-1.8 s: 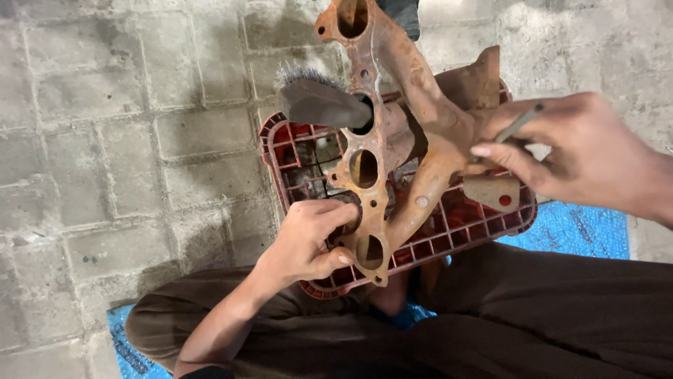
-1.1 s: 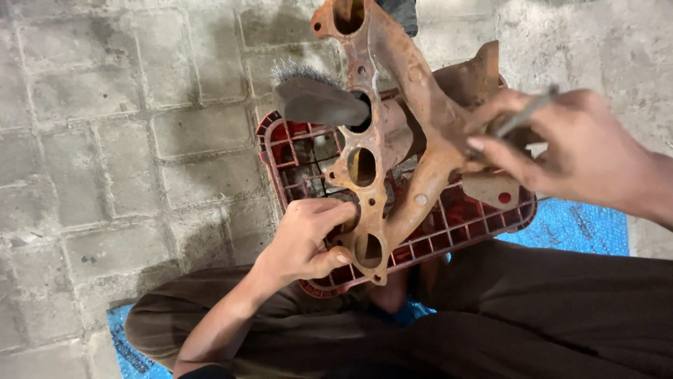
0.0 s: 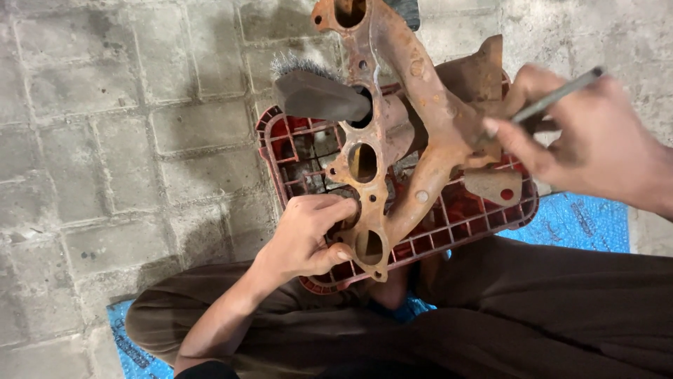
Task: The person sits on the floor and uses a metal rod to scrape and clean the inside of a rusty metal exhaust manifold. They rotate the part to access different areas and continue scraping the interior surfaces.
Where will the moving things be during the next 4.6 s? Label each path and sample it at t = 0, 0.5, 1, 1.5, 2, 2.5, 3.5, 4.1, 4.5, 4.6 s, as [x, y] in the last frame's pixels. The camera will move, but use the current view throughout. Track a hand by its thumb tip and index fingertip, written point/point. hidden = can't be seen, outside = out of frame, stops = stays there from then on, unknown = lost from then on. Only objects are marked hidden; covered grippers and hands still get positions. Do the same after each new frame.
thin metal rod: [539, 106] [527, 124] [530, 121] [529, 122] [537, 113] [474, 148] [480, 142] [473, 150] [482, 129] [472, 153]
right hand: [490, 125]/[511, 123] [489, 134]/[500, 140] [492, 134]/[504, 138] [491, 133]/[504, 137] [487, 128]/[501, 123] [442, 159]/[444, 163] [446, 157]/[450, 163] [442, 159]/[445, 165] [453, 141]/[463, 140] [444, 165]/[448, 168]

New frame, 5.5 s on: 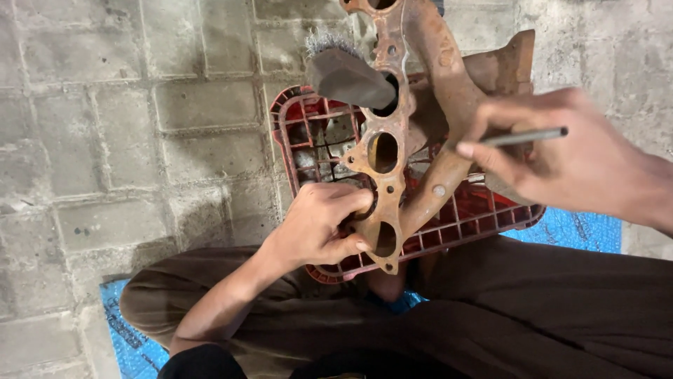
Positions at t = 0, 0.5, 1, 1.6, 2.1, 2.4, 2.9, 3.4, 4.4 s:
thin metal rod: [508, 139] [501, 148] [494, 156] [510, 160] [521, 154] [517, 149] [520, 147] [521, 150] [519, 158]
right hand: [473, 149]/[482, 153] [468, 151]/[473, 161] [468, 157]/[471, 166] [493, 165]/[476, 166] [474, 151]/[507, 176] [472, 147]/[496, 170] [475, 141]/[497, 166] [466, 136]/[493, 165] [472, 142]/[492, 165]

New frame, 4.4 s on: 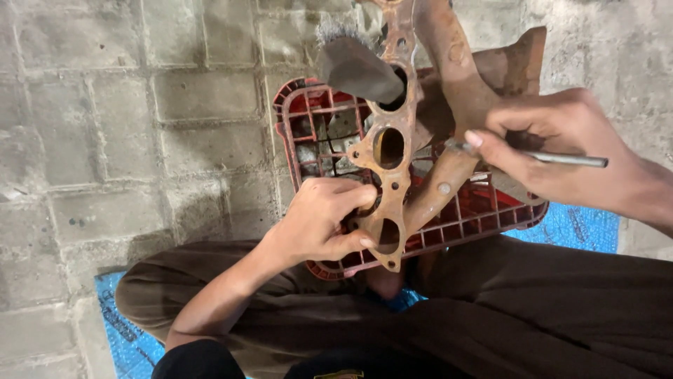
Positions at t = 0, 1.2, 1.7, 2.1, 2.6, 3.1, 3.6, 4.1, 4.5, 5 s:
thin metal rod: [528, 155] [528, 151] [525, 151] [519, 151] [520, 151] [519, 152] [520, 151] [517, 158] [534, 140] [535, 147]
right hand: [481, 137]/[500, 161] [474, 143]/[490, 168] [469, 145]/[492, 171] [478, 136]/[489, 161] [478, 141]/[492, 168] [476, 146]/[492, 169] [479, 144]/[495, 167] [476, 152]/[495, 173] [481, 140]/[504, 163] [481, 151]/[503, 171]

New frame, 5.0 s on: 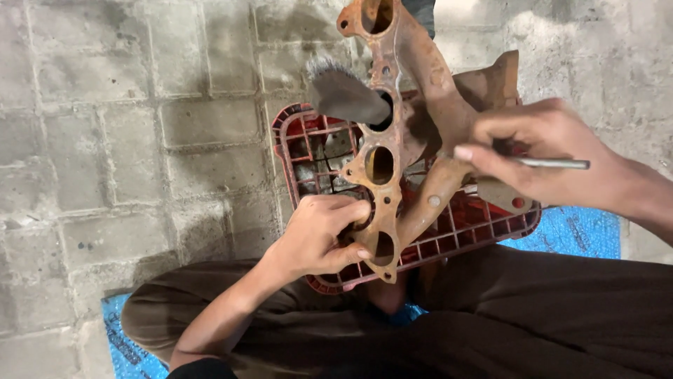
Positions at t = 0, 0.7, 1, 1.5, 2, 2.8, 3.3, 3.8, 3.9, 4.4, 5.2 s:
thin metal rod: [515, 161] [509, 160] [511, 154] [515, 152] [514, 156] [520, 150] [511, 151] [514, 146] [488, 168] [497, 164] [498, 170]
left hand: [367, 254]/[349, 229] [366, 252]/[348, 229] [367, 253]/[349, 228] [367, 254]/[348, 229] [370, 237]/[355, 226] [374, 215]/[365, 214] [375, 216]/[346, 234] [382, 242]/[345, 240] [381, 241]/[342, 239] [374, 242]/[339, 241] [372, 246]/[342, 240]
right hand: [466, 166]/[488, 184] [463, 163]/[477, 182] [466, 155]/[479, 174] [468, 155]/[478, 173] [466, 157]/[476, 174] [465, 151]/[492, 173] [460, 149]/[487, 171] [463, 150]/[481, 172] [461, 163]/[472, 183] [461, 162]/[473, 181] [460, 169]/[471, 185]

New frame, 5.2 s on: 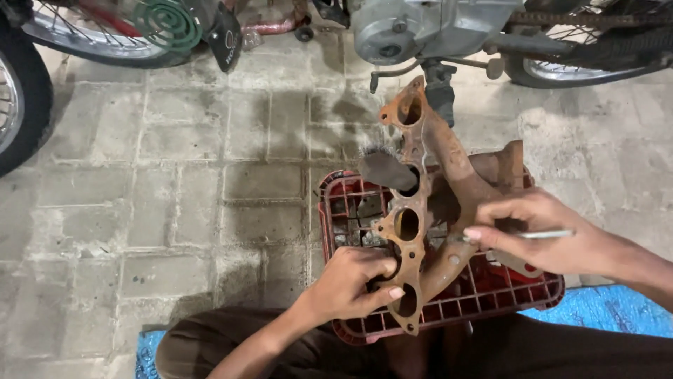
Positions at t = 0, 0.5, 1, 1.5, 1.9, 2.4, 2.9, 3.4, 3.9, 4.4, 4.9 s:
thin metal rod: [512, 236] [520, 225] [532, 203] [545, 177] [553, 166] [564, 156] [555, 162] [554, 164] [556, 167] [571, 175] [552, 185]
right hand: [478, 232]/[489, 247] [483, 219]/[500, 238] [495, 201]/[493, 201] [508, 183]/[503, 167] [516, 177]/[509, 160] [527, 155]/[529, 155] [527, 160]/[524, 159] [526, 162]/[523, 163] [528, 165]/[522, 167] [554, 173]/[549, 189] [535, 181]/[544, 198]

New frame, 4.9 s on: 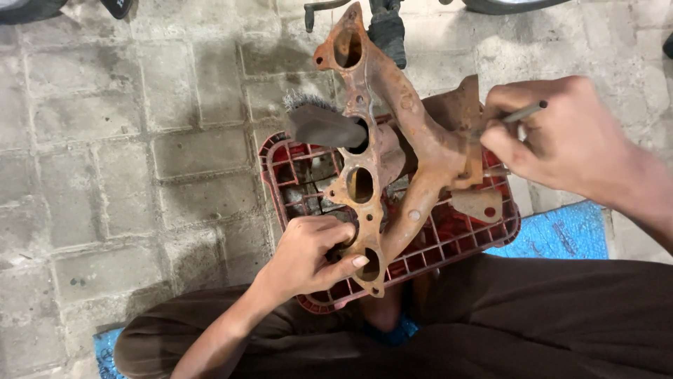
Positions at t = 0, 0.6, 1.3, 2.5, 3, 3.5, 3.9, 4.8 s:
thin metal rod: [508, 120] [510, 117] [510, 124] [520, 127] [509, 136] [501, 130] [437, 53] outside
right hand: [491, 118]/[500, 136] [495, 118]/[502, 130] [489, 124]/[497, 138] [487, 129]/[488, 128] [484, 137]/[483, 139] [471, 125]/[455, 119] [429, 68]/[403, 57] [326, 30]/[340, 31]

